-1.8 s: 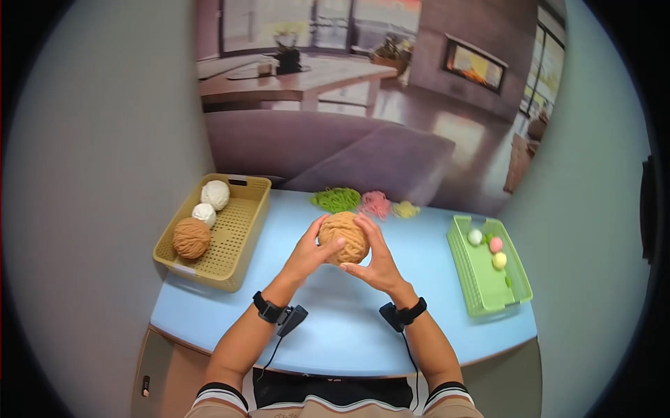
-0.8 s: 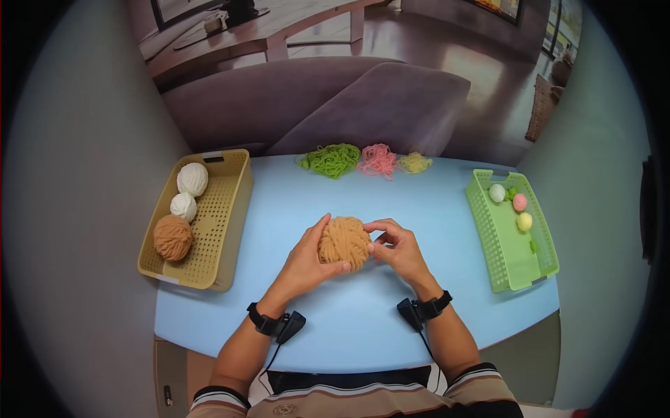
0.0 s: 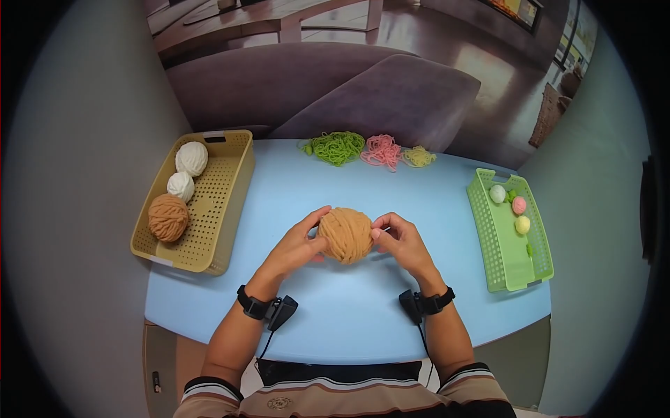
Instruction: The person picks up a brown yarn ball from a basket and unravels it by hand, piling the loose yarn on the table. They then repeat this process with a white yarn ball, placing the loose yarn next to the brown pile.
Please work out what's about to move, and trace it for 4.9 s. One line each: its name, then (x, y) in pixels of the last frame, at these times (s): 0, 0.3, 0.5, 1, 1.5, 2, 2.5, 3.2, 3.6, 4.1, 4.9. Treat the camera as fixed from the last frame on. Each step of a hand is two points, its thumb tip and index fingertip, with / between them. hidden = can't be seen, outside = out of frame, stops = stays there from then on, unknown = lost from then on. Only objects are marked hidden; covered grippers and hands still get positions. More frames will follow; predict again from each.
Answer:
light brown yarn ball: (344, 234) (340, 233) (338, 237) (342, 228) (347, 235) (348, 244) (352, 234) (356, 235) (359, 245) (364, 247) (356, 250)
left hand: (330, 243)/(331, 213) (323, 235)/(330, 212) (320, 240)/(326, 210) (321, 236)/(331, 206) (336, 249)/(337, 212) (338, 249)/(336, 226) (326, 239)/(338, 213) (332, 236)/(337, 224) (339, 244)/(338, 224) (346, 251)/(349, 223) (342, 259)/(347, 231)
right hand: (371, 235)/(371, 221) (363, 244)/(364, 217) (362, 248)/(360, 222) (367, 236)/(369, 219) (372, 227)/(372, 223) (370, 251)/(367, 220) (377, 238)/(372, 214) (370, 244)/(378, 210) (382, 248)/(383, 223) (386, 243)/(384, 225) (380, 258)/(379, 236)

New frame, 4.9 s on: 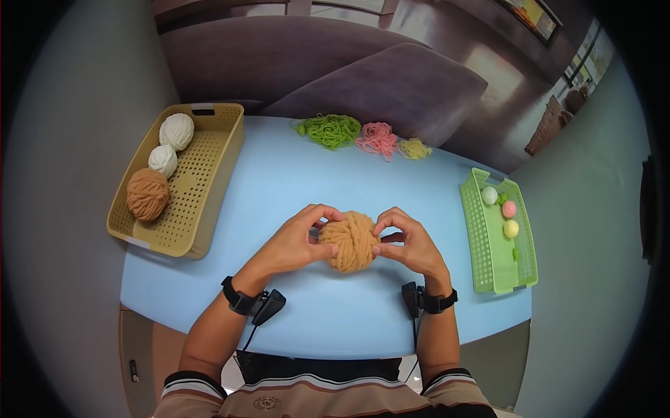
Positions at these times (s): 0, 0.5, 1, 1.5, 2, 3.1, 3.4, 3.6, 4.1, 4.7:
light brown yarn ball: (349, 241) (348, 240) (345, 238) (344, 238) (343, 240) (343, 242) (339, 240) (343, 239) (346, 232) (339, 225)
left hand: (333, 250)/(339, 220) (332, 242)/(333, 224) (337, 254)/(334, 245) (331, 247)/(331, 242) (324, 244)/(324, 239) (325, 243)/(328, 234) (314, 229)/(322, 216) (322, 227)/(328, 216) (319, 227)/(327, 209) (313, 221)/(319, 207)
right hand: (373, 251)/(373, 228) (371, 251)/(368, 220) (363, 249)/(366, 222) (362, 249)/(366, 221) (357, 254)/(363, 224) (364, 256)/(366, 238) (363, 256)/(362, 222) (369, 253)/(365, 217) (374, 241)/(369, 214) (373, 241)/(368, 231)

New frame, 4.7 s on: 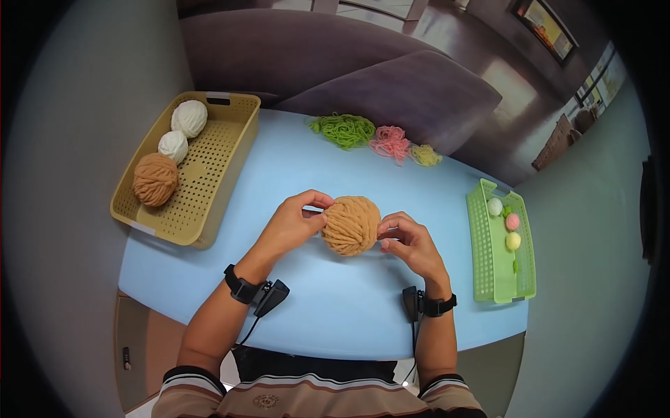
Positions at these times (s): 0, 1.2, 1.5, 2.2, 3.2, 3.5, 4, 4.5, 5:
light brown yarn ball: (351, 225) (347, 220) (345, 215) (340, 223) (349, 235) (363, 231) (359, 229) (359, 231) (349, 210)
left hand: (325, 219)/(332, 205) (325, 218)/(334, 197) (333, 201)/(331, 190) (317, 197)/(328, 202) (324, 198)/(334, 230) (339, 202)/(350, 237) (331, 203)/(332, 245) (349, 232)/(357, 207) (333, 206)/(331, 186)
right hand: (383, 243)/(379, 233) (379, 240)/(375, 211) (380, 240)/(374, 208) (375, 237)/(370, 217) (382, 232)/(376, 214) (396, 216)/(384, 210) (387, 224)/(381, 202) (384, 219)/(379, 205) (364, 202)/(357, 183)

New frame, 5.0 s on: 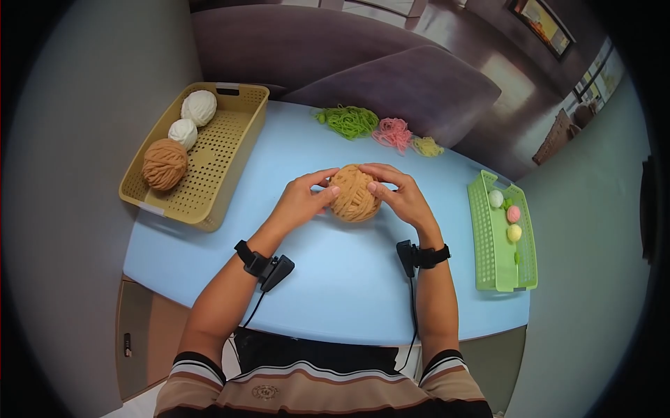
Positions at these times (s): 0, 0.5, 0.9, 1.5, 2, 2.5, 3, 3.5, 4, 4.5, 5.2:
left hand: (339, 188)/(337, 171) (336, 195)/(341, 177) (336, 198)/(342, 178) (332, 191)/(335, 184) (319, 179)/(319, 192) (325, 185)/(330, 169) (331, 189)/(333, 176) (330, 188)/(332, 178) (340, 197)/(330, 194) (330, 193)/(332, 190) (332, 195)/(331, 168)
right hand: (368, 185)/(361, 167) (377, 177)/(366, 170) (380, 174)/(366, 174) (377, 180)/(365, 175) (365, 205)/(355, 175) (372, 180)/(364, 169) (377, 176)/(363, 174) (376, 176)/(364, 178) (367, 195)/(369, 173) (373, 189)/(369, 171) (363, 188)/(361, 171)

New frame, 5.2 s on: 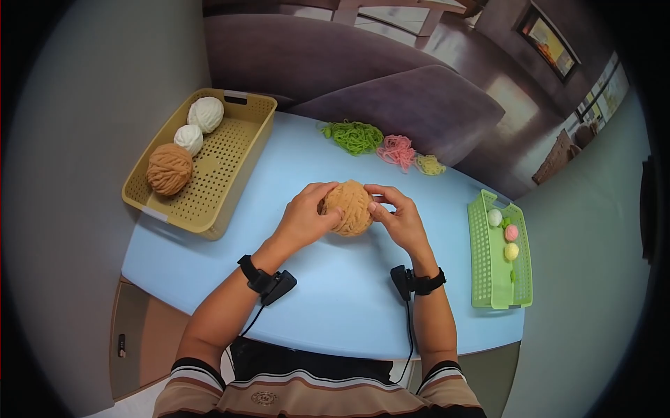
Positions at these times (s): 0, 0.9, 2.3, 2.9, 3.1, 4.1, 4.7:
left hand: (337, 211)/(336, 184) (335, 205)/(334, 192) (350, 221)/(337, 197) (333, 206)/(331, 190) (329, 201)/(331, 184) (329, 190)/(333, 189) (331, 197)/(333, 187)
right hand: (367, 205)/(366, 189) (361, 212)/(366, 201) (367, 211)/(371, 213) (368, 213)/(367, 189) (364, 220)/(364, 191) (379, 198)/(368, 198) (378, 203)/(367, 206)

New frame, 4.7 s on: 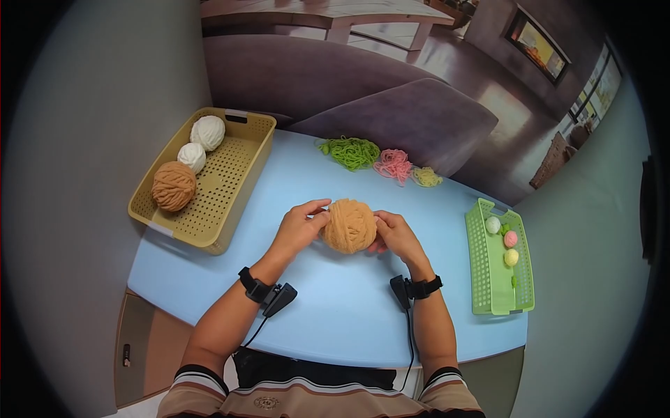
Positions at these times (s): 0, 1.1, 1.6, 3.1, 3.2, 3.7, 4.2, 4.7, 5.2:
light brown yarn ball: (349, 226) (350, 225) (354, 222) (357, 225) (357, 225) (359, 229) (361, 227) (367, 224) (369, 222)
left hand: (329, 213)/(330, 203) (341, 218)/(334, 201) (332, 221)/(336, 208) (335, 225)/(337, 208) (336, 224)/(337, 210) (340, 224)/(337, 225) (333, 224)/(338, 223) (337, 228)/(346, 221) (336, 233)/(350, 215)
right hand: (375, 216)/(365, 219) (371, 217)/(362, 219) (375, 216)/(371, 210) (380, 214)/(377, 214) (380, 214)/(376, 214) (380, 210)/(374, 209) (380, 215)/(376, 207) (388, 208)/(379, 203) (392, 205)/(381, 205)

